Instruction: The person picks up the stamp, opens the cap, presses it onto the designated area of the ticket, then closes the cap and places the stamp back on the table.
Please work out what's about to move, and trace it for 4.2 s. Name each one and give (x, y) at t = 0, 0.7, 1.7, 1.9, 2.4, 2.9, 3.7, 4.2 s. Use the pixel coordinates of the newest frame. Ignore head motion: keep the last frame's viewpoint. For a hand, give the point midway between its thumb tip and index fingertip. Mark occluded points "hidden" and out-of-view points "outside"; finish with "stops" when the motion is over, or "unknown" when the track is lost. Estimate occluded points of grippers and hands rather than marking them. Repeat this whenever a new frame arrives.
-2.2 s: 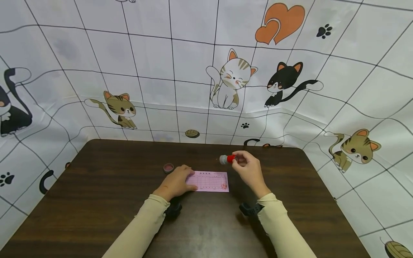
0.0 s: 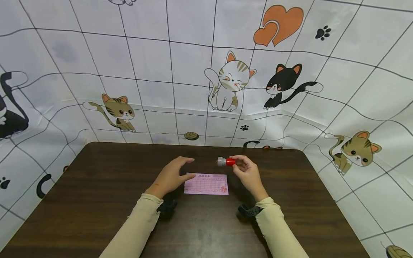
round grey stamp cap: (167, 170) (167, 170) (167, 170) (167, 170) (167, 170) (168, 168) (173, 160) (178, 157)
left hand: (193, 167) (180, 160) (169, 161) (169, 164) (167, 168) (169, 169) (174, 161) (179, 155)

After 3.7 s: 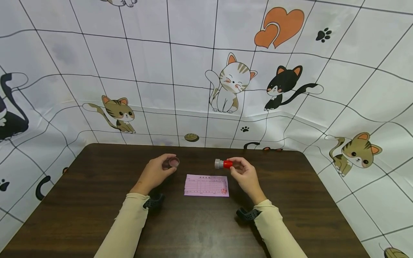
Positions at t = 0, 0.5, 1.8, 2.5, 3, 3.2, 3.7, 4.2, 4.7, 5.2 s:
red and grey stamp: (223, 164) (223, 163) (219, 162) (211, 166) (210, 168) (210, 168) (210, 168) (211, 167) (211, 167) (218, 164)
round grey stamp cap: (174, 162) (179, 158) (191, 162) (197, 166) (198, 167) (200, 168) (201, 169) (202, 168) (202, 168) (211, 165)
left hand: (174, 162) (180, 157) (191, 163) (197, 168) (198, 169) (199, 170) (201, 170) (202, 169) (202, 169) (197, 170)
right hand: (227, 164) (227, 163) (222, 163) (215, 167) (214, 168) (214, 169) (212, 169) (214, 167) (213, 167) (220, 163)

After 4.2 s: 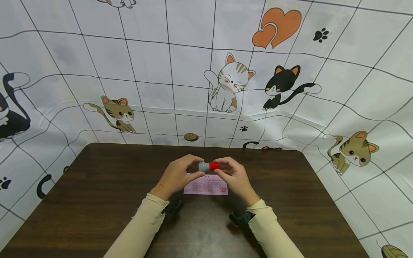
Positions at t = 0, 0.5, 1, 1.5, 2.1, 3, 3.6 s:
red and grey stamp: (210, 166) (210, 166) (217, 163) (232, 159) (241, 156) (237, 157) (235, 159)
round grey stamp cap: (201, 167) (201, 167) (210, 164) (226, 159) (235, 158) (234, 160) (234, 163)
left hand: (201, 168) (201, 168) (197, 169) (191, 180) (193, 183) (198, 183) (199, 182)
right hand: (213, 166) (212, 166) (219, 162) (235, 157) (242, 154) (238, 154) (233, 154)

